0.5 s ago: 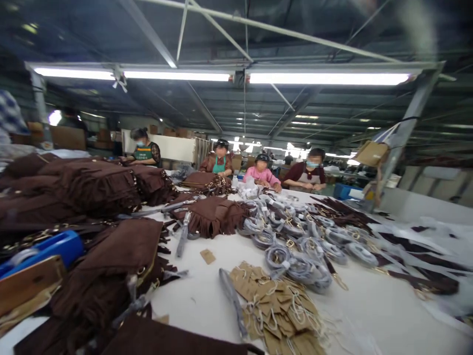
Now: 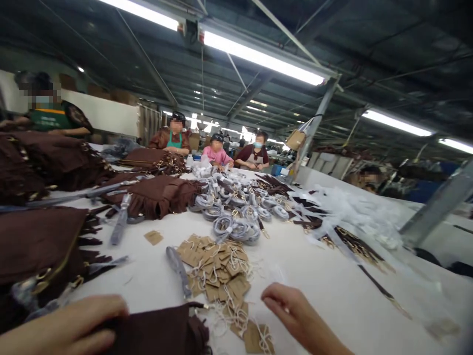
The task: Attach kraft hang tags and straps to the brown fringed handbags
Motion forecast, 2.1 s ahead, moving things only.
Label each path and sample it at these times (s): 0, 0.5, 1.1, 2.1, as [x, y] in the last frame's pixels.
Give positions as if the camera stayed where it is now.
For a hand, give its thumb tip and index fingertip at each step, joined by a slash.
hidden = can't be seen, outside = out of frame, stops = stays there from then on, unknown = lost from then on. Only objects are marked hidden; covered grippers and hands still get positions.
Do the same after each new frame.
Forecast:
short plastic-wrapped strap: [178, 269] [187, 272] [191, 274] [185, 253]

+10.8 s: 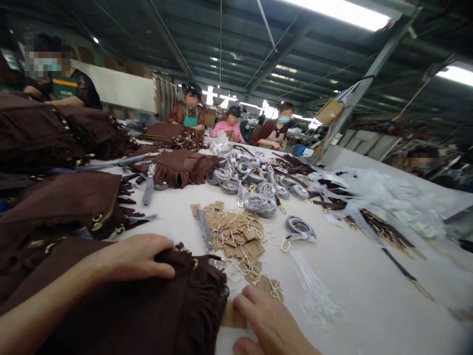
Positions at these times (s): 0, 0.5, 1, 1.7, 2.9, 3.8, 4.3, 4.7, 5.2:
brown fringed handbag: [133, 306] [118, 296] [114, 306] [88, 287] [118, 294] [138, 279] [130, 290] [125, 290] [120, 295]
kraft hang tag with string: [234, 314] [237, 304] [241, 294] [239, 228] [234, 295] [232, 287] [230, 295] [226, 298] [226, 297]
left hand: [175, 266]/[171, 262] [187, 252]/[191, 251] [182, 251]/[192, 241] [239, 292]/[257, 254] [199, 265]/[197, 259] [190, 269]/[193, 251] [189, 274]/[198, 258] stops

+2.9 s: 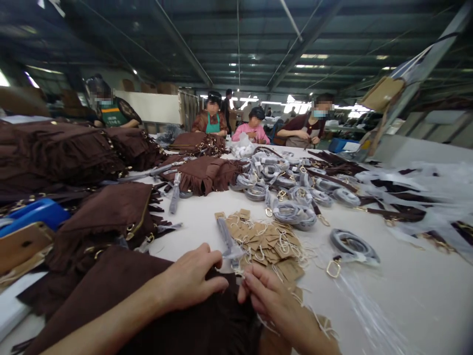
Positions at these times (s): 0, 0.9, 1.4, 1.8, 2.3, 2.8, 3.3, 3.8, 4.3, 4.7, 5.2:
brown fringed handbag: [144, 311] [160, 302] [153, 313] [148, 312] [143, 316] [141, 318] [139, 318] stops
kraft hang tag with string: [269, 342] [266, 331] [264, 342] [259, 343] [258, 345] [257, 346] [255, 342] [252, 338] [252, 339] [253, 339] hidden
left hand: [224, 286]/[222, 278] [214, 295]/[217, 272] [213, 299]/[223, 280] [212, 297]/[222, 279] [211, 297]/[222, 279] [210, 297]/[221, 279] [209, 299]/[221, 279] [228, 290]/[228, 297] [230, 301]/[221, 295] [214, 321]/[219, 287] [211, 326]/[219, 286]
right hand: [243, 269]/[243, 294] [244, 288]/[240, 285] [233, 282]/[233, 288] [228, 287]/[232, 295] [229, 289]/[240, 296] [226, 288]/[235, 297] [225, 294]/[233, 299] [232, 286]/[230, 290] [229, 289]/[224, 286] [231, 292]/[232, 304] [228, 301]/[227, 313]

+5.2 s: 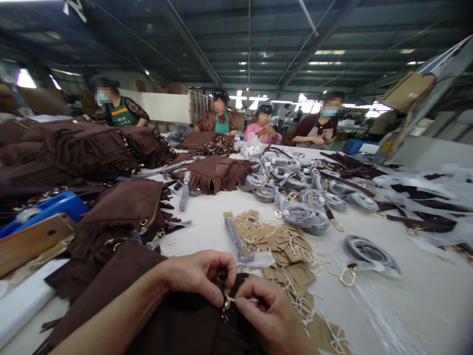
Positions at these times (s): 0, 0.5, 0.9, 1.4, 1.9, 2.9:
brown fringed handbag: [152, 311] [149, 312] [147, 315] [145, 318] [142, 314] [150, 310]
left hand: [224, 324]/[230, 285] [228, 308]/[230, 289] [227, 302]/[228, 288] [225, 314]/[228, 291] [227, 298]/[226, 309] [243, 291]/[241, 296]
right hand: [239, 301]/[238, 312] [232, 297]/[231, 309] [232, 298]/[229, 309] [228, 300]/[228, 313] [230, 301]/[228, 313] [242, 282]/[245, 300]

